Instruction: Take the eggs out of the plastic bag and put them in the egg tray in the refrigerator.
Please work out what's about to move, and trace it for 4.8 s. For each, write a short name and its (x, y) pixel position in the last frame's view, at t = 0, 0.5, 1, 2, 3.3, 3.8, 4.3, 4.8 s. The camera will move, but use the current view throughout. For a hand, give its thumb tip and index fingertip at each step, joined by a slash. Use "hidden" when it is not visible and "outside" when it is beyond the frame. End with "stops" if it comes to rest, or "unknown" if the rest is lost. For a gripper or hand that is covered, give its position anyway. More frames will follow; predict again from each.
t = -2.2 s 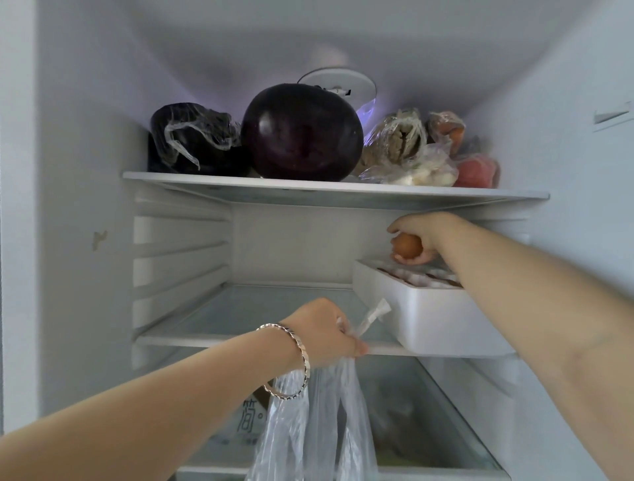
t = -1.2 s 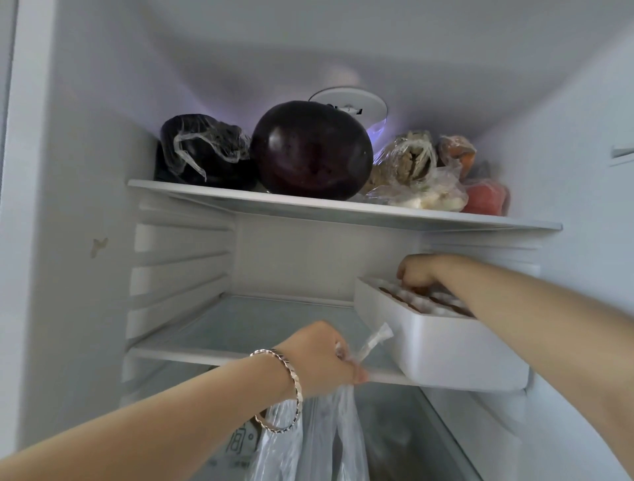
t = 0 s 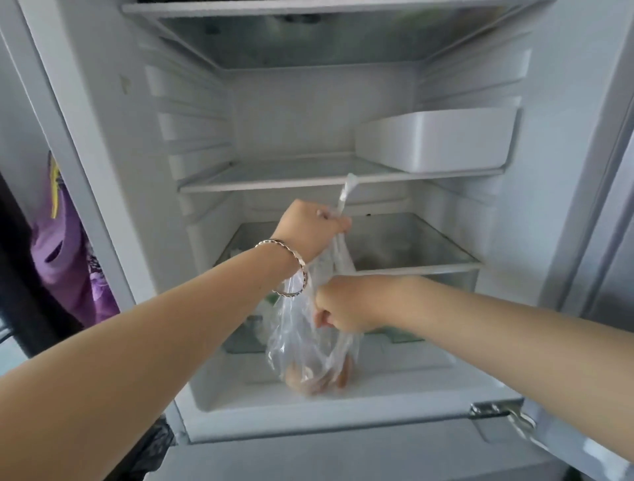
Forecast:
clear plastic bag: (312, 332) (317, 341) (313, 361) (334, 279) (403, 200) (391, 201) (391, 198) (388, 209)
brown egg: hidden hidden hidden (423, 7) (387, 84) (391, 91) (388, 99) (389, 104)
brown egg: hidden hidden hidden (398, 120) hidden hidden hidden (412, 107)
left hand: (349, 221)/(341, 236) (358, 249)/(348, 263) (348, 272)/(333, 284) (340, 155)/(336, 169) (422, 115)/(412, 141) (412, 119)/(397, 137) (411, 121)/(394, 145) (409, 122)/(391, 149)
right hand: (332, 319)/(329, 337) (320, 380)/(315, 366) (308, 379)/(313, 355) (409, 14)/(384, 89) (366, 119)/(384, 111) (380, 130)/(388, 117) (386, 123)/(392, 130) (399, 114)/(404, 109)

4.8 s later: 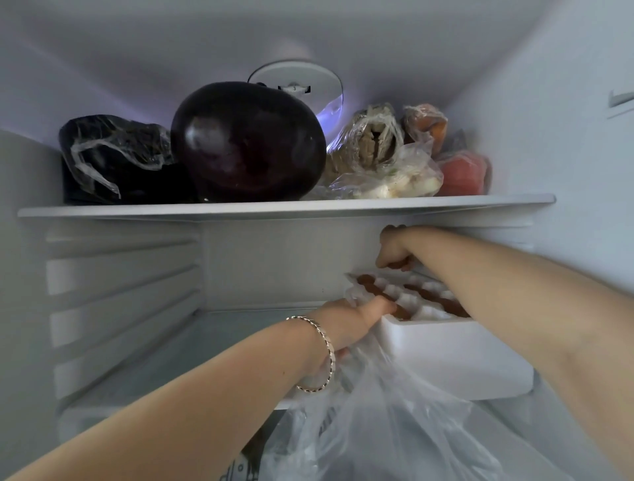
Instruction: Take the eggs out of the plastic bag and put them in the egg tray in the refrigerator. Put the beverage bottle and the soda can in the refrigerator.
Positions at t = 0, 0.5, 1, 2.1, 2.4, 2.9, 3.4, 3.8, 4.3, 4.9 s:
clear plastic bag: (371, 422) (386, 419) (346, 455) outside hidden hidden hidden hidden hidden hidden
brown egg: (398, 262) (401, 277) (393, 277) hidden hidden hidden hidden hidden hidden hidden
left hand: (392, 298)/(374, 325) (396, 294)/(383, 323) (432, 364)/(399, 304) outside unknown
right hand: (385, 265)/(391, 260) (397, 281)/(400, 278) (395, 248)/(396, 248) (323, 358)/(300, 357) unknown

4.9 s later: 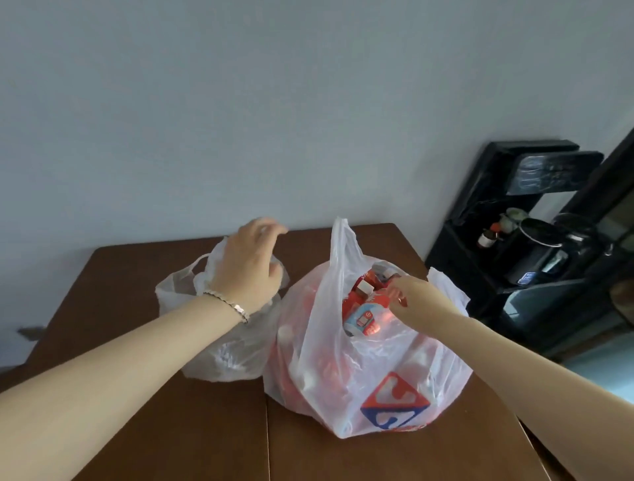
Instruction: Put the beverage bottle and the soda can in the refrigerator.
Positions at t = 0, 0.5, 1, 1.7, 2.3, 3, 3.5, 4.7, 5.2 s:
white shopping bag with logo: (362, 357) (383, 363) (388, 360) (388, 360) (388, 360) (388, 360) (388, 360) hidden hidden
red soda can: (369, 315) (369, 315) (383, 305) (409, 308) (414, 304) (393, 294) (402, 295) hidden hidden
red juice bottle with white cap: hidden (424, 317) (417, 306) (435, 287) hidden hidden hidden hidden hidden
left hand: (280, 253)/(294, 227) (359, 343)/(328, 354) (401, 331)/(371, 280) (442, 309)/(425, 291) (452, 301)/(432, 284) (429, 293)/(410, 278) (442, 299)/(420, 279) unknown
right hand: (391, 295)/(386, 296) (423, 355)/(436, 373) (400, 310)/(432, 288) (431, 267)/(429, 286) (409, 282)/(402, 297) (373, 333)/(364, 302) (458, 279)/(451, 293) unknown

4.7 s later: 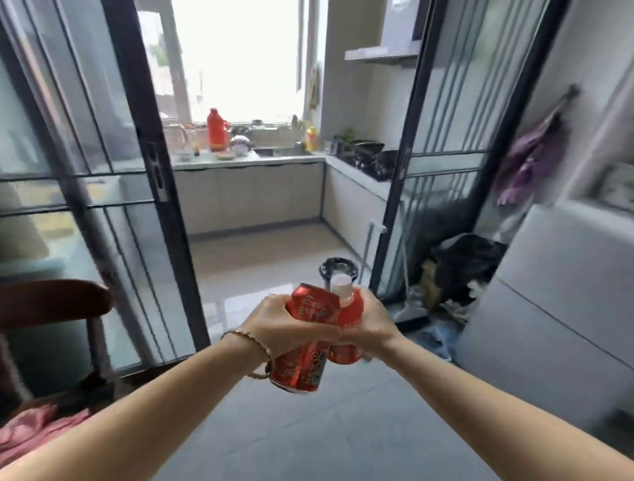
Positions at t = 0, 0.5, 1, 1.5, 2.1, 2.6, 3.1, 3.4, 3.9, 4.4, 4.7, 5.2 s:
red soda can: (305, 339) (549, 237) outside outside outside outside outside outside outside stops
red juice bottle with white cap: (344, 322) (593, 243) outside outside outside outside outside outside outside outside outside outside
left hand: (353, 330)/(340, 313) (599, 231)/(581, 227) outside outside outside outside outside outside outside outside outside outside
right hand: (323, 333)/(344, 295) (567, 237)/(590, 228) outside outside outside outside outside outside outside outside outside outside

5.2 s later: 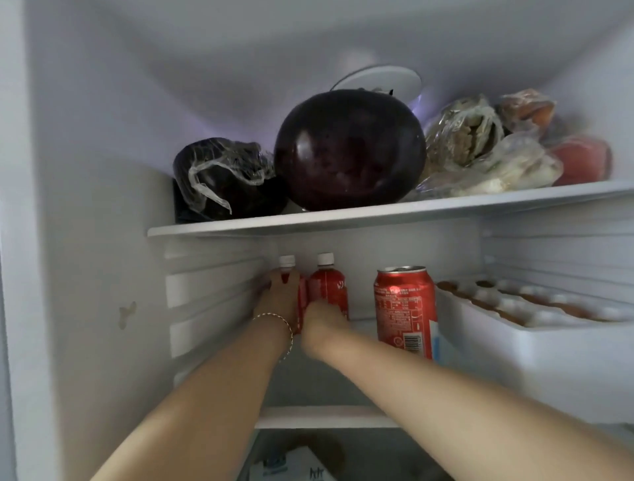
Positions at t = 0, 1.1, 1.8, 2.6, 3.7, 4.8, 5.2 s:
red soda can: (406, 313) (376, 298) (367, 305) hidden hidden hidden hidden
red juice bottle with white cap: (290, 293) (282, 310) (282, 310) hidden hidden hidden hidden
left hand: (303, 299)/(297, 270) (270, 391)/(276, 380) (244, 400)/(253, 384) unknown
right hand: (312, 328)/(316, 311) (352, 291)/(390, 271) (299, 362)/(285, 359) unknown

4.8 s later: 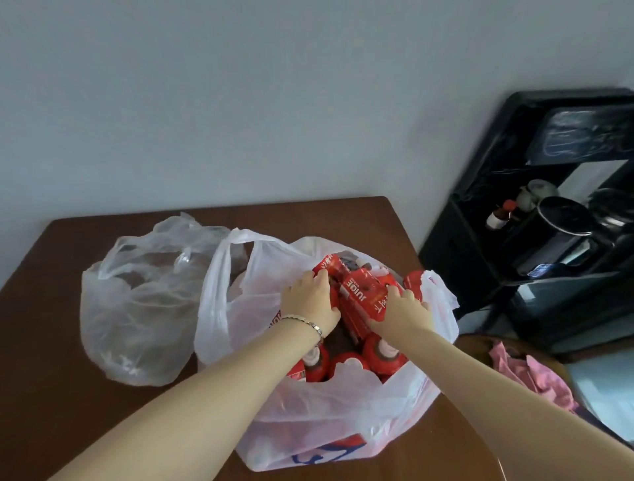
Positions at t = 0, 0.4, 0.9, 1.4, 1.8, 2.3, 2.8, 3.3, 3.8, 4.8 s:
red juice bottle with white cap: (365, 294) (356, 292) (369, 310) (361, 345) (360, 342) (351, 311) (350, 306) (437, 331) hidden hidden
red juice bottle with white cap: hidden hidden hidden hidden hidden (304, 380) (300, 379) (317, 403) outside hidden
red juice bottle with white cap: (384, 355) (384, 355) (384, 355) (384, 353) (383, 351) (383, 349) (392, 337) (473, 339) outside hidden
left hand: (336, 297)/(326, 272) (321, 283)/(319, 275) (343, 296)/(343, 272) (369, 354)/(359, 313) (365, 365)/(345, 339) (353, 307)/(318, 310) (359, 301)/(321, 300) (474, 335)/(420, 306) unknown
right hand: (363, 312)/(390, 284) (362, 318)/(376, 281) (357, 285)/(365, 282) (348, 345)/(349, 339) (353, 352)/(347, 321) (380, 360)/(375, 327) (391, 316)/(396, 306) (478, 307)/(507, 319) unknown

